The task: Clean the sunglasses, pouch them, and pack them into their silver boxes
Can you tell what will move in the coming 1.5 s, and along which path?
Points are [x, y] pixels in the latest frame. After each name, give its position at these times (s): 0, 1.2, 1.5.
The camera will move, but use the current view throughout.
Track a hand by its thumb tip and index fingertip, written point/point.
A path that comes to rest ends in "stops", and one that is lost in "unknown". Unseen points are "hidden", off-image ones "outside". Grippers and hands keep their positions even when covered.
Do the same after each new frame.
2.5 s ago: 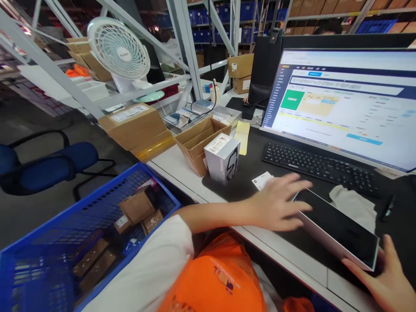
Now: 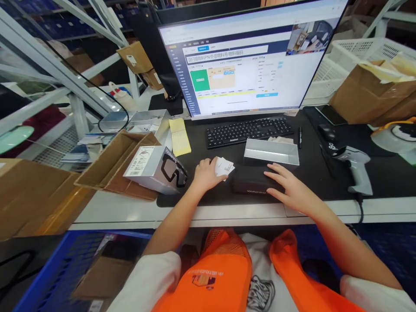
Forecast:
white paper cards: [224, 166] [212, 150] [211, 146]
left hand: [226, 173]/[217, 158] [206, 156]/[209, 161] [205, 157]/[208, 152]

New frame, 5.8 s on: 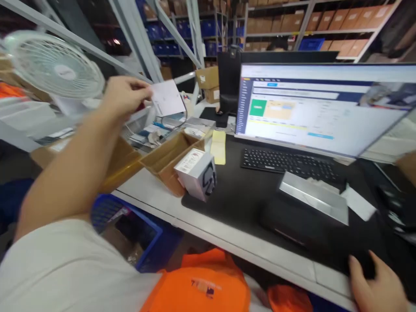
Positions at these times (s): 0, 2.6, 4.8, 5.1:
black sunglasses case: [296, 225] [286, 214] [292, 225] [299, 225]
left hand: [151, 92]/[148, 90] [281, 228]/[270, 220] [286, 238]/[290, 213] [288, 239]/[291, 206]

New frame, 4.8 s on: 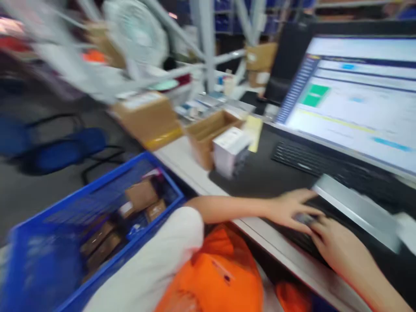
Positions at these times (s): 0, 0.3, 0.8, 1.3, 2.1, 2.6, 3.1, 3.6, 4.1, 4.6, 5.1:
black sunglasses case: [318, 228] [330, 230] [331, 238] [332, 240] [332, 241] [327, 237] [327, 233] [323, 225] [313, 216] stops
grey pouch with blue drawstring: hidden [324, 230] [372, 243] outside outside stops
small clear plastic packet: hidden hidden [328, 238] [328, 238] [328, 238] [317, 234] [309, 229] [326, 221] [329, 201] [346, 204] [357, 203]
left hand: [310, 237]/[321, 216] [312, 238]/[324, 210] [311, 237]/[324, 211] [311, 235]/[325, 227] [310, 234]/[322, 222] [311, 238]/[326, 225] [307, 237]/[322, 221] [300, 219]/[313, 206] [328, 198]/[317, 200] [352, 198]/[332, 201] [350, 201]/[330, 201]

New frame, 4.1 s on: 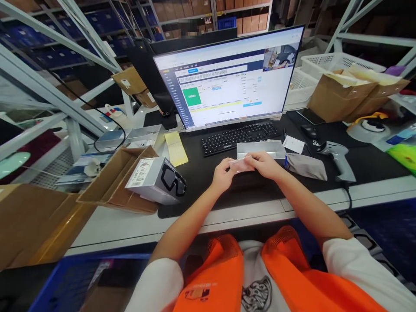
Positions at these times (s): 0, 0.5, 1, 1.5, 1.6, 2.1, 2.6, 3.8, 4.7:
black sunglasses case: [250, 182] [250, 182] [250, 182] [250, 182] [250, 182] [250, 182] [252, 181] [255, 180] [261, 134]
grey pouch with blue drawstring: [307, 166] [307, 166] [307, 166] [307, 166] [307, 166] [307, 166] [307, 166] [300, 164] [312, 152]
small clear plastic packet: [241, 165] [249, 160] [253, 154] [252, 147] [252, 148] [252, 153] [257, 168] [252, 180] hidden
left hand: [239, 164]/[240, 167] [248, 154]/[245, 162] [249, 156]/[245, 163] [246, 152]/[241, 161] [247, 152]/[240, 161] [245, 154]/[241, 161] [242, 188]/[243, 175] [246, 196]/[240, 186] [257, 146]/[242, 148]
right hand: [242, 160]/[245, 167] [252, 153]/[252, 161] [259, 147]/[256, 156] [256, 152]/[255, 161] [256, 153]/[255, 161] [260, 148]/[260, 156] [261, 161]/[262, 166] [292, 159]/[293, 163] [321, 152]/[315, 156]

